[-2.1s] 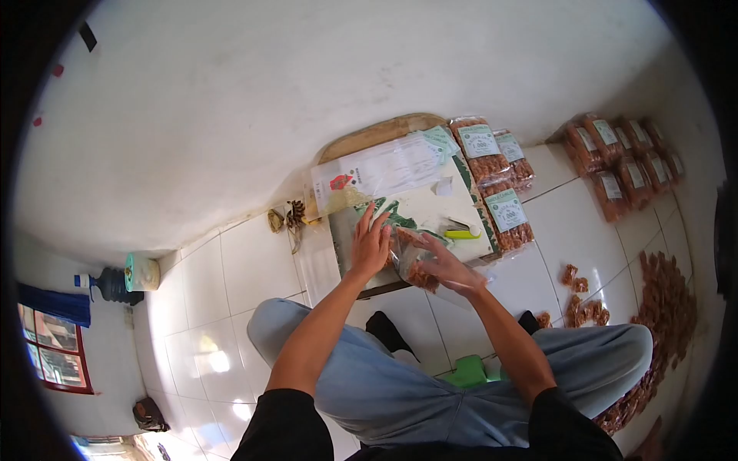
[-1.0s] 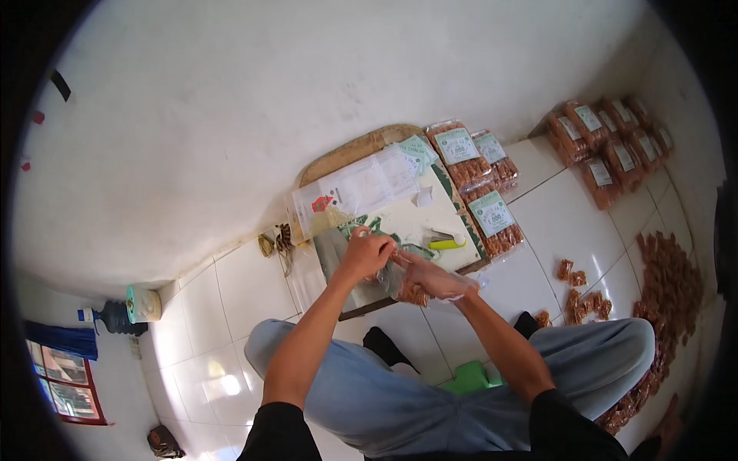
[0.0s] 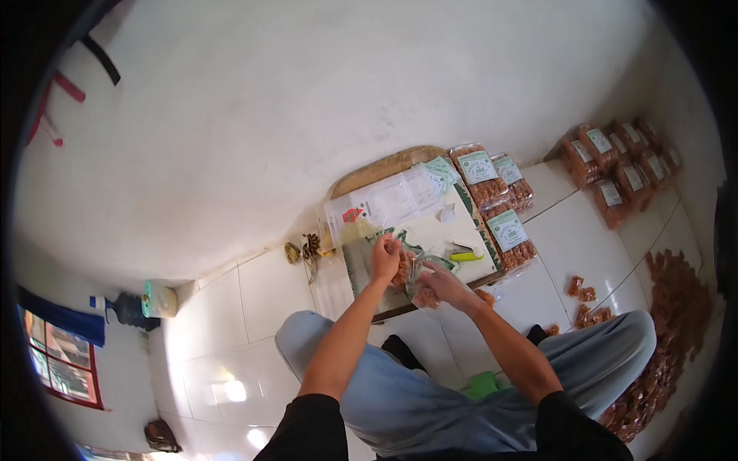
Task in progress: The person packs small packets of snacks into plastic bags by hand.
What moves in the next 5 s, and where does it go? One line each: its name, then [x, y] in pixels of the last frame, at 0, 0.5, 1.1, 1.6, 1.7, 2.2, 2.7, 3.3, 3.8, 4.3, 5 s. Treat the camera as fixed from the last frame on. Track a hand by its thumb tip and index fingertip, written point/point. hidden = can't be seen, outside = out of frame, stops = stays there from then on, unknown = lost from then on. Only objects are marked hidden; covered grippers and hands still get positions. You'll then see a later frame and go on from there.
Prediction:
left hand: [400, 240]/[392, 233] [400, 241]/[391, 232] [413, 260]/[412, 258] [420, 267]/[415, 257] [422, 269]/[416, 257] [423, 268]/[424, 253] [386, 250]/[374, 247] [396, 253]/[385, 248] [399, 249]/[394, 247] [406, 252]/[405, 255] [390, 253]/[397, 257]
right hand: [420, 274]/[421, 263] [439, 287]/[440, 271] [435, 277]/[437, 268] [436, 272]/[433, 265] [434, 271]/[431, 265] [429, 281]/[427, 270] [421, 281]/[420, 269] [423, 270]/[424, 271] [423, 268]/[422, 266] [421, 271]/[419, 267] [413, 267]/[410, 268]

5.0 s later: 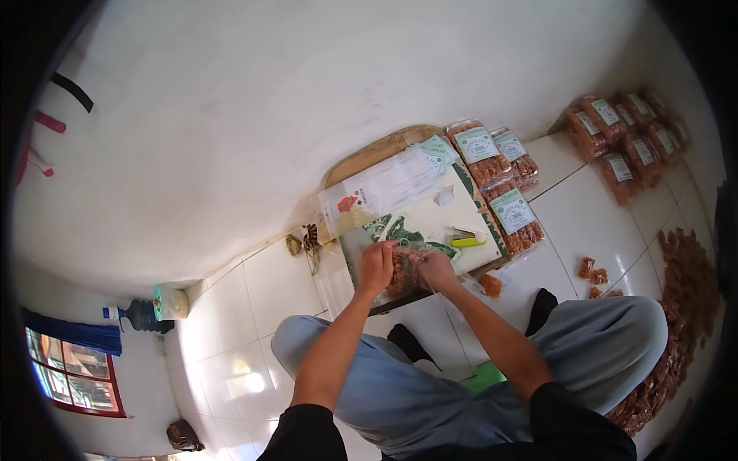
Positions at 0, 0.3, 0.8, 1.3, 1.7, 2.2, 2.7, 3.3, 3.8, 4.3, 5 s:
clear plastic bag of snack packets: [409, 267] [410, 268] [407, 276] [410, 279] [411, 269] [408, 264] [420, 272] [425, 270] [431, 270] [433, 272] [438, 268]
left hand: [387, 243]/[395, 246] [399, 250]/[402, 243] [399, 299]/[386, 243] [395, 298]/[397, 247] [391, 287]/[397, 235] [391, 286]/[368, 258] [402, 270]/[406, 268] [411, 269]/[413, 266] [413, 270]/[419, 269] [403, 260]/[386, 256] [414, 245]/[413, 247]
right hand: [412, 256]/[410, 257] [411, 253]/[410, 264] [413, 265]/[409, 250] [413, 276]/[406, 254] [419, 271]/[414, 266] [409, 284]/[408, 278] [414, 291]/[412, 287] [425, 282]/[425, 279] [429, 286]/[422, 277] [440, 272]/[443, 264] [443, 264]/[446, 260]

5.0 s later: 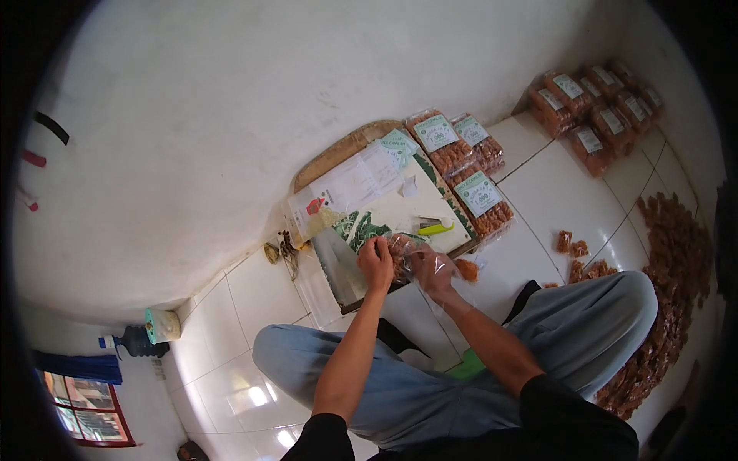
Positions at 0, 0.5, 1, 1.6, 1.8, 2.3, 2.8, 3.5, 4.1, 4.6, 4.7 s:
clear plastic bag of snack packets: [408, 258] [404, 255] [403, 258] [402, 258] [400, 262] [400, 264] [401, 256] [404, 255] [394, 253] stops
left hand: [382, 238]/[382, 240] [369, 235]/[369, 234] [376, 233]/[370, 229] [378, 277]/[393, 229] [376, 280]/[390, 229] [379, 278]/[395, 236] [385, 282]/[386, 225] [384, 278]/[402, 227] [372, 277]/[382, 222] [378, 279]/[386, 221] [378, 276]/[381, 215]
right hand: [413, 253]/[415, 249] [412, 252]/[412, 244] [410, 258]/[409, 243] [410, 262]/[407, 244] [411, 271]/[401, 255] [406, 272]/[397, 259] [411, 258]/[409, 240] [402, 257]/[402, 248] [403, 265]/[404, 264] [393, 266]/[404, 262] [394, 265]/[404, 261]

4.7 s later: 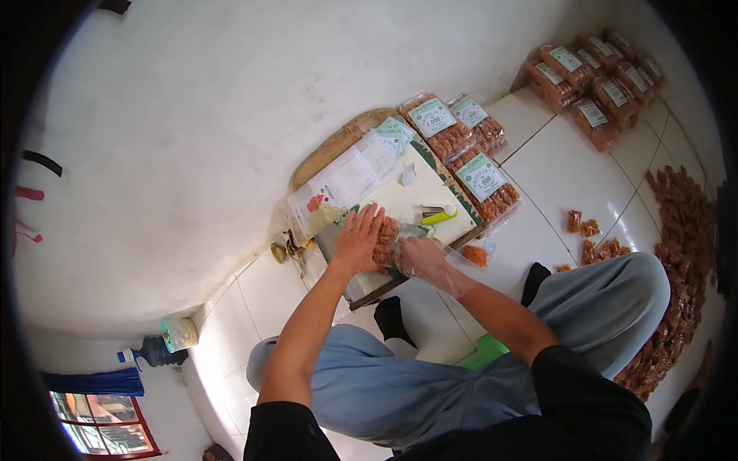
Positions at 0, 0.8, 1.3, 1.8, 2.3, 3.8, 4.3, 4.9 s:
clear plastic bag of snack packets: [398, 244] [387, 244] [387, 245] [391, 248] [394, 234] [380, 242] [387, 237] [387, 247]
left hand: [384, 270]/[381, 208] [373, 248]/[388, 262] [369, 249]/[381, 261] [373, 248]/[373, 254] [365, 238]/[357, 245] [357, 235]/[341, 226] [363, 242]/[346, 225] [447, 329]/[427, 315]
right hand: [399, 257]/[409, 253] [404, 273]/[393, 263] [420, 269]/[406, 261] [417, 272]/[407, 246] [454, 311]/[437, 306] [393, 228]/[394, 204] [405, 224]/[413, 221] [447, 308]/[445, 312]

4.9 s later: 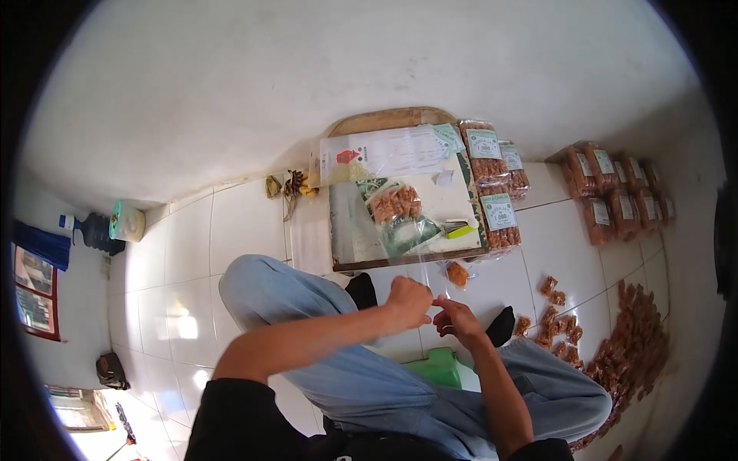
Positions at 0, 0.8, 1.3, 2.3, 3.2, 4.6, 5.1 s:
left hand: [427, 323]/[414, 303] [422, 310]/[426, 297] [435, 304]/[436, 291] [449, 308]/[444, 306] [457, 306]/[454, 303] [401, 197]/[394, 206] [404, 195]/[395, 187]
right hand: [434, 303]/[426, 308] [447, 292]/[444, 302] [450, 304]/[445, 289] [422, 255]/[420, 245] [402, 242]/[417, 219] [421, 232]/[422, 221] [416, 240]/[416, 227]

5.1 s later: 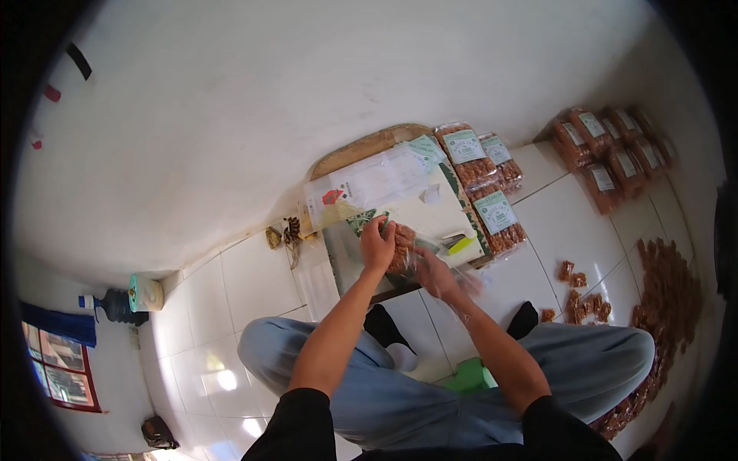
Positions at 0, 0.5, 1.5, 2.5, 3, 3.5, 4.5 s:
small brown snack packets: [572, 275] [572, 275] [572, 275] [569, 274] [568, 271] [553, 303] [532, 306]
left hand: [393, 223]/[383, 216] [404, 288]/[418, 238] [383, 269]/[404, 222] [417, 299]/[408, 241] [412, 285]/[393, 239] [408, 286]/[391, 241] [494, 325]/[480, 296]
right hand: [417, 264]/[414, 250] [426, 277]/[419, 260] [491, 277]/[480, 279] [575, 271]/[581, 270] [571, 267]/[583, 254] [549, 303]/[553, 296] [533, 311]/[545, 294]

